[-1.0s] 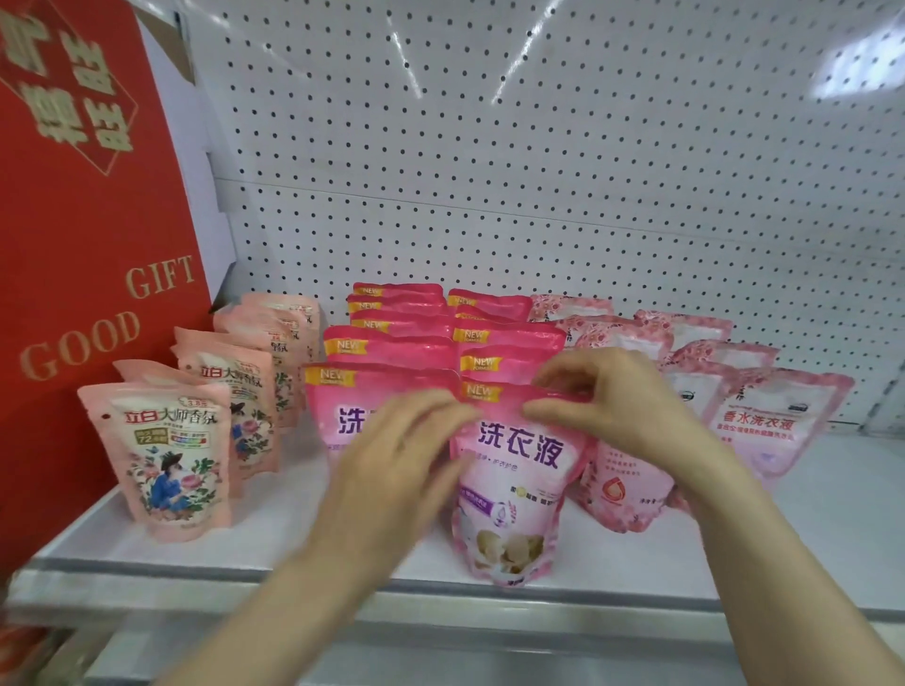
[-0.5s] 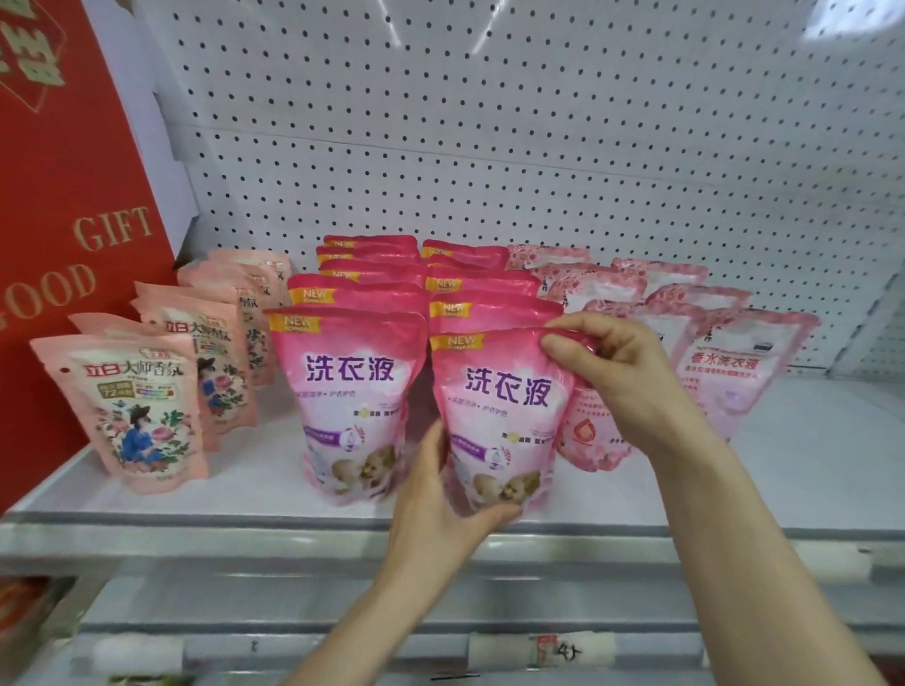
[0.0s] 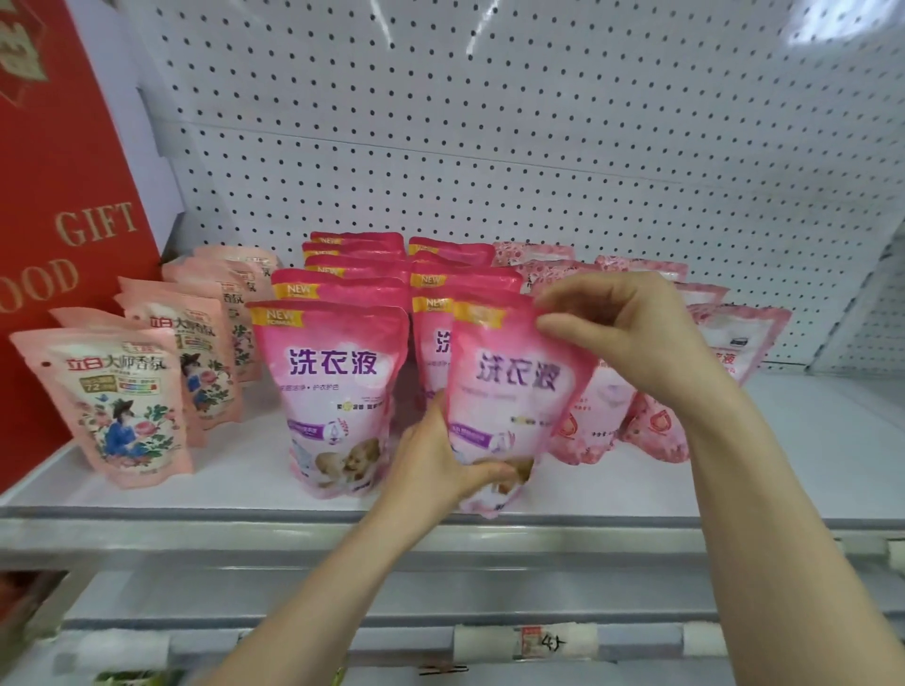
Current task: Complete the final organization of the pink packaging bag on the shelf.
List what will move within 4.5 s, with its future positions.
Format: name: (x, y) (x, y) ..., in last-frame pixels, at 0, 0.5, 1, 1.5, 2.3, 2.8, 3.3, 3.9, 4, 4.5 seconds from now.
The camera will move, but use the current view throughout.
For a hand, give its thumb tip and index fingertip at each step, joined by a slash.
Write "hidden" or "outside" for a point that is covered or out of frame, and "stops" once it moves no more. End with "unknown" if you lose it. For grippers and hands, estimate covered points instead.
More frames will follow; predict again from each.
bright pink laundry detergent pouch: (509, 400) (473, 405) (480, 403) (475, 404) (393, 399) stops
left hand: (527, 480)/(480, 400) (494, 497)/(448, 404) (376, 325)/(369, 293) (387, 311)/(378, 306) (100, 349)/(121, 327) (94, 349)/(90, 350) (154, 276)/(178, 263) (149, 302)/(168, 299) (141, 301)/(164, 301) (115, 266)/(121, 262)
right hand: (536, 320)/(532, 309) (452, 310)/(449, 299) (491, 331)/(505, 338) (481, 337)/(492, 331) (151, 282)/(156, 277) (162, 325)/(155, 313) (257, 235)/(241, 235) (220, 301)/(229, 293) (221, 303)/(231, 294) (200, 287)/(194, 287)

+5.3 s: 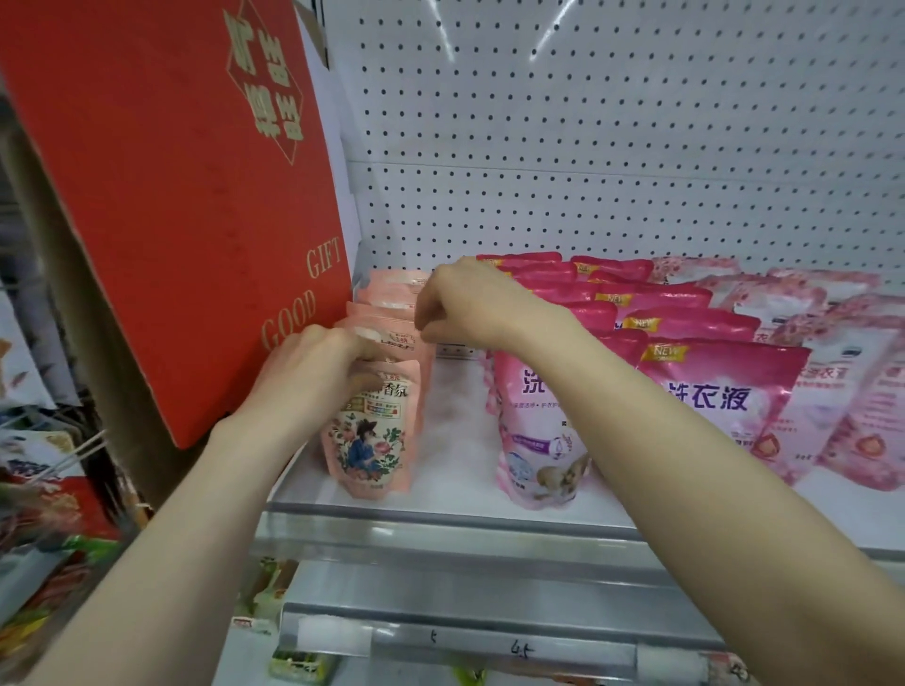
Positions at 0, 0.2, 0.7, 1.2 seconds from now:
bright pink laundry detergent pouch: (707, 417) (707, 417) (707, 417) (713, 437)
left hand: (387, 379)/(403, 349) (391, 375)/(403, 345) (445, 355)/(437, 338) (574, 321)/(568, 330)
right hand: (426, 333)/(419, 326) (510, 313)/(514, 300) (586, 325)/(588, 296) (697, 346)/(719, 361)

